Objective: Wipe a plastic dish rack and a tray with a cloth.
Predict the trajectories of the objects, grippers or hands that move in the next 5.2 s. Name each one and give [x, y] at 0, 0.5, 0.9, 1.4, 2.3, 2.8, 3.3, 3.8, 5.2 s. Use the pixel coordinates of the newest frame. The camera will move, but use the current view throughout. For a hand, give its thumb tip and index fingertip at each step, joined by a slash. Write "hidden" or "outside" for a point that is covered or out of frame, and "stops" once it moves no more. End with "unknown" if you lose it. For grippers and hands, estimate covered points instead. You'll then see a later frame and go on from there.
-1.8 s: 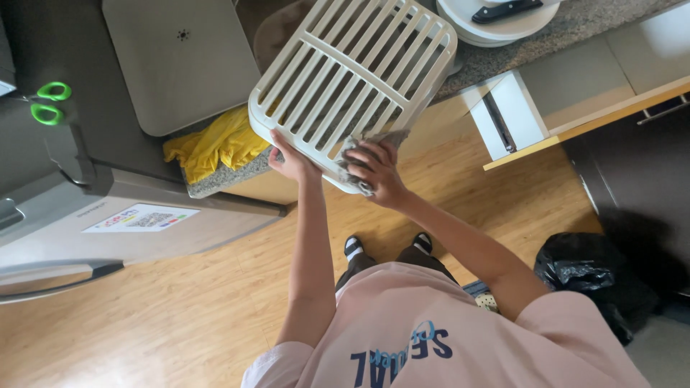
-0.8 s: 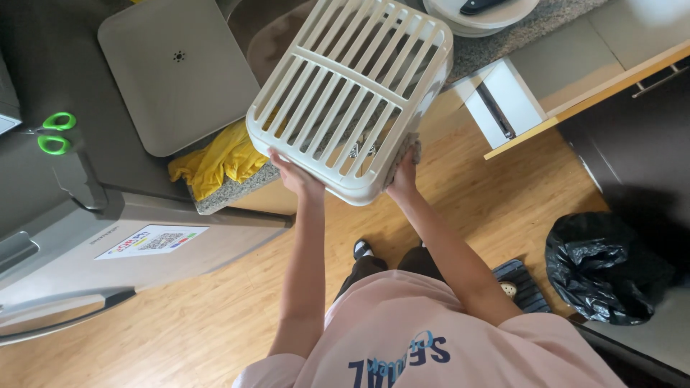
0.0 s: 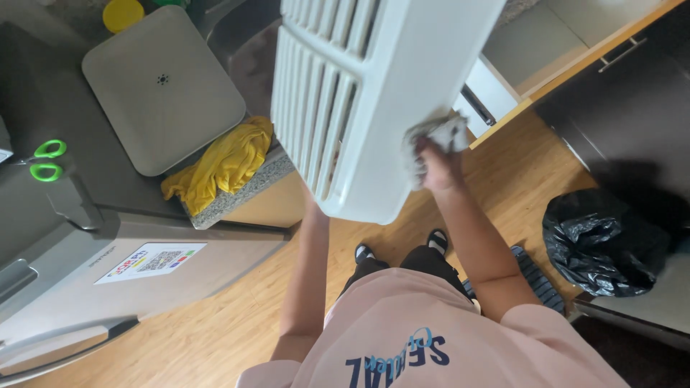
white slotted plastic dish rack: [367, 81] [562, 62] outside outside outside outside [663, 32] [631, 52] [579, 74]
grey-white wiping cloth: [433, 142] [683, 75] outside outside [649, 84] [629, 93] [625, 98] [618, 103] [629, 97]
left hand: [361, 159]/[302, 138] [491, 150]/[454, 110] [585, 151]/[547, 97] [660, 94]/[638, 41] [642, 66]/[646, 14] [627, 73]/[634, 25] [609, 81]/[600, 44] [560, 104]/[547, 79] [519, 93]/[514, 95]
right hand: [419, 134]/[421, 141] [658, 71]/[659, 59] outside outside [635, 94]/[652, 71] [623, 99]/[631, 94] [619, 106]/[625, 96] [611, 111]/[616, 99] [619, 104]/[628, 90]

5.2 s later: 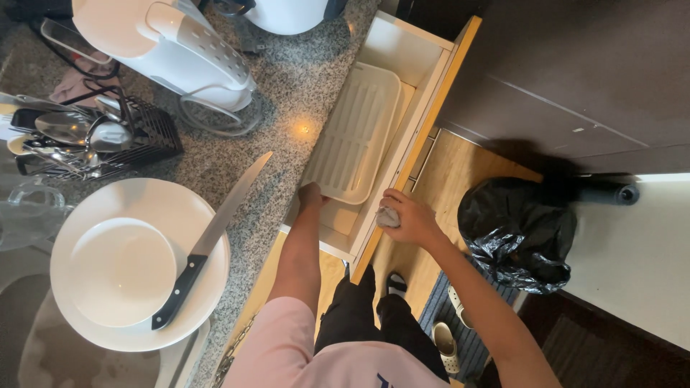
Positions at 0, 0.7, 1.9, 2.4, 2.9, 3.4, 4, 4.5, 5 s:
white slotted plastic dish rack: [351, 131] [351, 161] stops
grey-white wiping cloth: [387, 217] [386, 223] outside outside outside outside outside outside outside
left hand: [317, 187]/[316, 184] [337, 193]/[329, 183] outside outside outside outside outside outside outside
right hand: [384, 232]/[381, 208] [374, 235]/[383, 199] outside outside outside outside outside outside outside

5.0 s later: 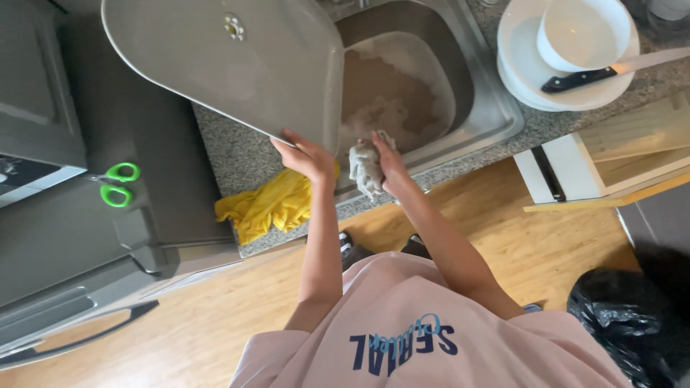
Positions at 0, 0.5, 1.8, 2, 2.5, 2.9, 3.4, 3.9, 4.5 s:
grey plastic drain tray: [239, 45] [227, 35] [299, 86] [324, 85] [362, 127] [364, 119] [351, 120] [364, 122] [369, 112]
grey-white wiping cloth: [368, 167] [340, 158] [399, 102] [338, 125] [369, 69] [343, 66] [312, 121] [296, 118] [306, 72]
left hand: [287, 128]/[272, 122] [264, 142]/[264, 117] [317, 121]/[272, 92] [325, 130]/[273, 99] [339, 184]/[304, 141] [337, 179]/[306, 134] [325, 179]/[284, 133] [323, 176]/[285, 132] [321, 173]/[297, 124]
right hand: [374, 132]/[367, 141] [337, 132]/[338, 127] [397, 101]/[401, 94] [337, 146]/[341, 142] [361, 88]/[362, 64] [340, 82]/[349, 51] [312, 146]/[303, 112] [295, 145]/[276, 115] [304, 96]/[288, 68]

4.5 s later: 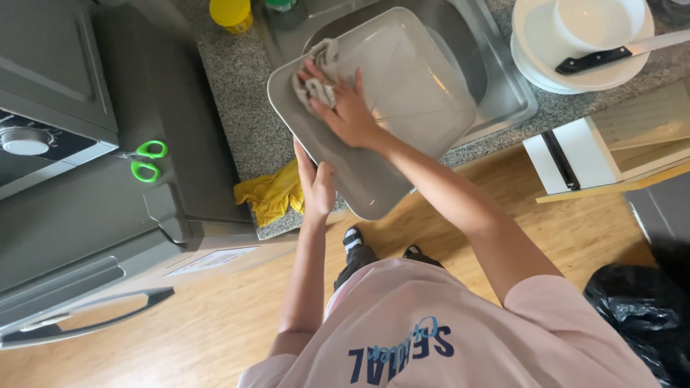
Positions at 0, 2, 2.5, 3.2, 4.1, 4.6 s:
grey plastic drain tray: [372, 111] [417, 138] [424, 141] [404, 136] [445, 140] [406, 145]
grey-white wiping cloth: [317, 78] hidden [400, 20] [367, 98] [389, 26] [309, 103]
left hand: [327, 171]/[306, 125] [369, 111]/[374, 101] [360, 92]/[368, 106] [339, 121]/[353, 126] [349, 175]/[355, 181] [323, 151]/[328, 144]

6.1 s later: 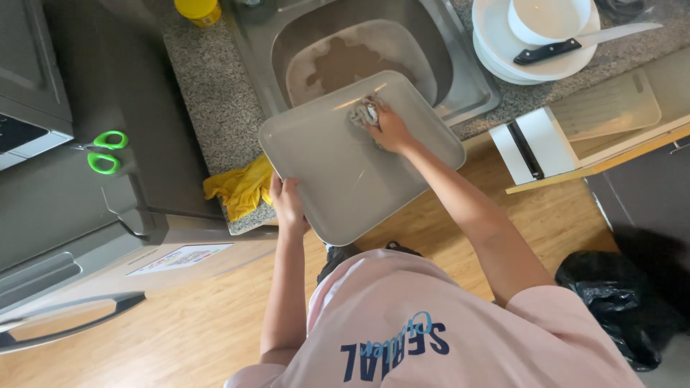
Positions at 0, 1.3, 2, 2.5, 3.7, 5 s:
grey plastic drain tray: [361, 154] [378, 93] [342, 129] [347, 127] [347, 138] [345, 136]
grey-white wiping cloth: [365, 113] hidden [337, 114] [343, 111] [379, 86] [384, 58]
left hand: [296, 182]/[286, 163] [330, 181]/[336, 157] [291, 184]/[275, 170] [260, 141]/[251, 142] [304, 102]/[287, 112] [308, 108]/[291, 111]
right hand: [364, 121]/[368, 101] [386, 69]/[380, 69] [322, 130]/[321, 109] [328, 126]/[329, 105] [362, 97]/[379, 72] [388, 76]/[386, 47]

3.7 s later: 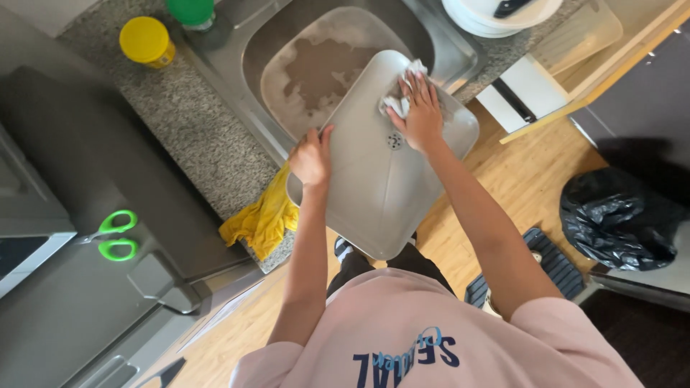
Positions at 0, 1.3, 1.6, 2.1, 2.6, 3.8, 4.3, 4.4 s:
grey-white wiping cloth: [403, 92] [399, 58] [415, 48] [374, 122] [426, 96] [454, 118] [374, 72] [365, 81]
right hand: [387, 107]/[401, 76] [405, 75]/[400, 47] [415, 63]/[422, 42] [365, 128]/[362, 103] [431, 107]/[424, 71] [455, 130]/[469, 96] [362, 70]/[370, 42] [352, 82]/[355, 56]

